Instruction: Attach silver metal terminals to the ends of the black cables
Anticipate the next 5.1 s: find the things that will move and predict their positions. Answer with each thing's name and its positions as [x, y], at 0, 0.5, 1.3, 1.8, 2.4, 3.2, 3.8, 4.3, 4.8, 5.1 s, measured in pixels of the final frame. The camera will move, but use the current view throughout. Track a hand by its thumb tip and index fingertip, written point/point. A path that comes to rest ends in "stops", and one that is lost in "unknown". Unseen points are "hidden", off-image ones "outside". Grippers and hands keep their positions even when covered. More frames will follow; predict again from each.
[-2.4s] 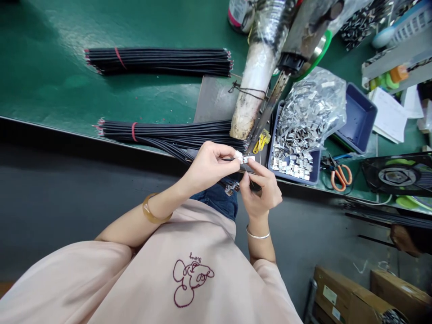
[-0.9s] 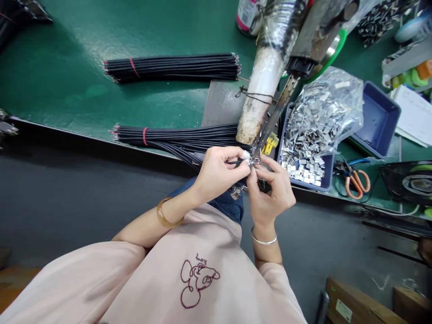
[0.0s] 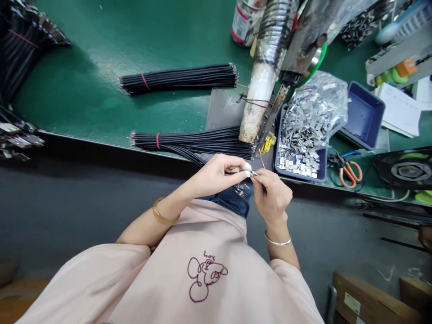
silver metal terminal: [252, 174] [251, 173] [249, 168] [254, 163] [254, 166] [255, 158] [245, 193] [251, 181] hidden hidden
silver metal terminal: hidden hidden hidden hidden hidden hidden hidden [297, 157] [293, 161] [253, 161]
thin metal pick: [262, 161] [265, 159] [261, 160] [268, 161] [267, 173] hidden hidden hidden hidden hidden
left hand: [249, 174]/[246, 179] [249, 174]/[240, 183] [246, 174]/[246, 176] [247, 168]/[247, 173] [250, 169]/[246, 173] [253, 159]/[248, 164] [238, 192]/[239, 197] [240, 156]/[236, 162] [245, 166]/[246, 169] [247, 164]/[247, 167]
right hand: [253, 176]/[253, 178] [256, 178]/[255, 180] [257, 168]/[257, 171] [261, 170]/[261, 166] [286, 170]/[288, 164] [257, 167]/[255, 168] [339, 177]/[343, 172] [301, 157]/[301, 160] [303, 162]/[302, 167] [255, 165]/[252, 166]

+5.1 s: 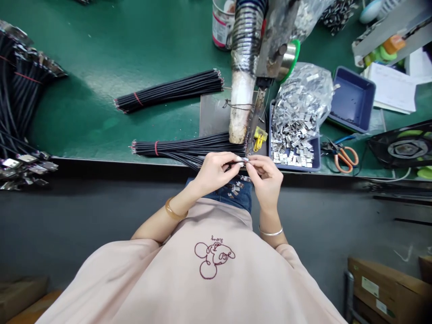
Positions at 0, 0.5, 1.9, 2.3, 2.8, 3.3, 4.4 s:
right hand: [248, 164]/[246, 165] [247, 164]/[245, 164] [258, 167]/[256, 168] [250, 170]/[249, 172] [251, 165]/[251, 167] stops

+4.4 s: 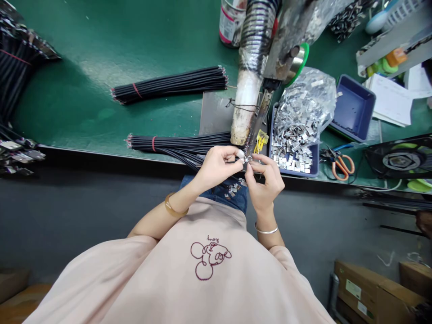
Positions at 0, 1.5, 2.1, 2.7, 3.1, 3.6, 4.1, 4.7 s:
silver metal terminal: [248, 159] [247, 159] [247, 161] [246, 172] [247, 166] [245, 167] [244, 171] [247, 161]
thin metal pick: hidden hidden hidden [255, 158] [261, 158] [255, 162] [248, 167] hidden
left hand: [242, 163]/[241, 164] [241, 162]/[239, 167] [241, 164]/[239, 167] [242, 169]/[240, 171] [240, 164]/[235, 173] [241, 166]/[234, 175] [241, 174]/[241, 175] [244, 164]/[243, 168]
right hand: [250, 166]/[248, 168] [250, 167]/[248, 169] [249, 169]/[247, 171] [251, 172]/[251, 173] [258, 169]/[260, 169] [254, 165]/[254, 169] [249, 169]/[250, 172] [251, 167]/[249, 168]

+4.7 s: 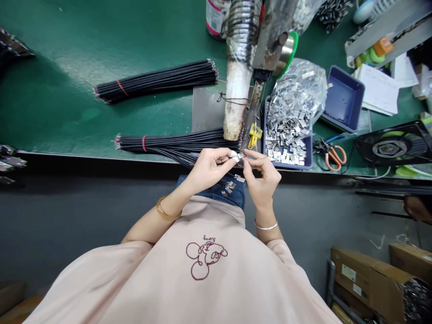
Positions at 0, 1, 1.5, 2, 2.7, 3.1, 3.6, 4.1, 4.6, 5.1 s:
silver metal terminal: [241, 157] [244, 156] [243, 168] [222, 192] stops
silver metal terminal: hidden hidden hidden [286, 152] [281, 155] [239, 160] [238, 161] [240, 161] [244, 156] [242, 156]
thin metal pick: hidden hidden [300, 172] hidden hidden hidden hidden hidden hidden [244, 164]
left hand: [239, 160]/[238, 164] [237, 160]/[242, 159] [236, 171]/[241, 171] [230, 166]/[230, 170] [232, 164]/[233, 165] [235, 164]/[237, 166] [237, 167]/[234, 173] [238, 168]/[232, 175] [237, 161]/[235, 166] [238, 160]/[236, 166]
right hand: [246, 162]/[244, 164] [246, 163]/[245, 166] [323, 184]/[320, 180] [286, 151]/[289, 155] [284, 153]/[286, 160] [242, 163]/[240, 163] [242, 162]/[241, 165] [255, 165]/[248, 166] [250, 165]/[250, 166] [244, 168]/[245, 170]

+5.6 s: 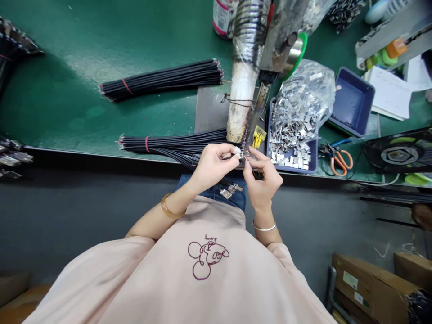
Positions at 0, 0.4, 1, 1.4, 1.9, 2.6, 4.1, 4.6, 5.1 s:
silver metal terminal: [245, 154] [245, 156] [245, 156] [244, 164] [240, 170] [240, 166] [245, 158] stops
left hand: [240, 158]/[239, 162] [239, 160]/[237, 165] [240, 160]/[238, 165] [239, 165]/[235, 172] [232, 175]/[231, 180] [236, 168]/[230, 177] [240, 160]/[239, 167] [240, 158]/[238, 163] [238, 161]/[237, 166]

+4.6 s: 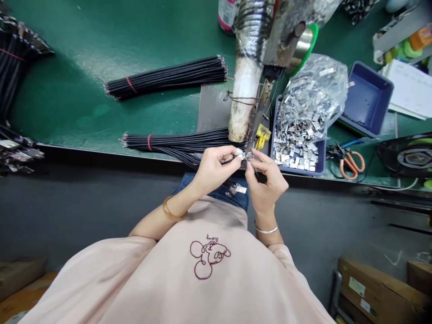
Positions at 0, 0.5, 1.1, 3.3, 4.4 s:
silver metal terminal: hidden hidden hidden [298, 156] [254, 164]
right hand: [250, 165]/[248, 165] [251, 168]/[250, 167] [250, 170]/[249, 171] [298, 155]/[298, 158] [263, 166]/[260, 168]

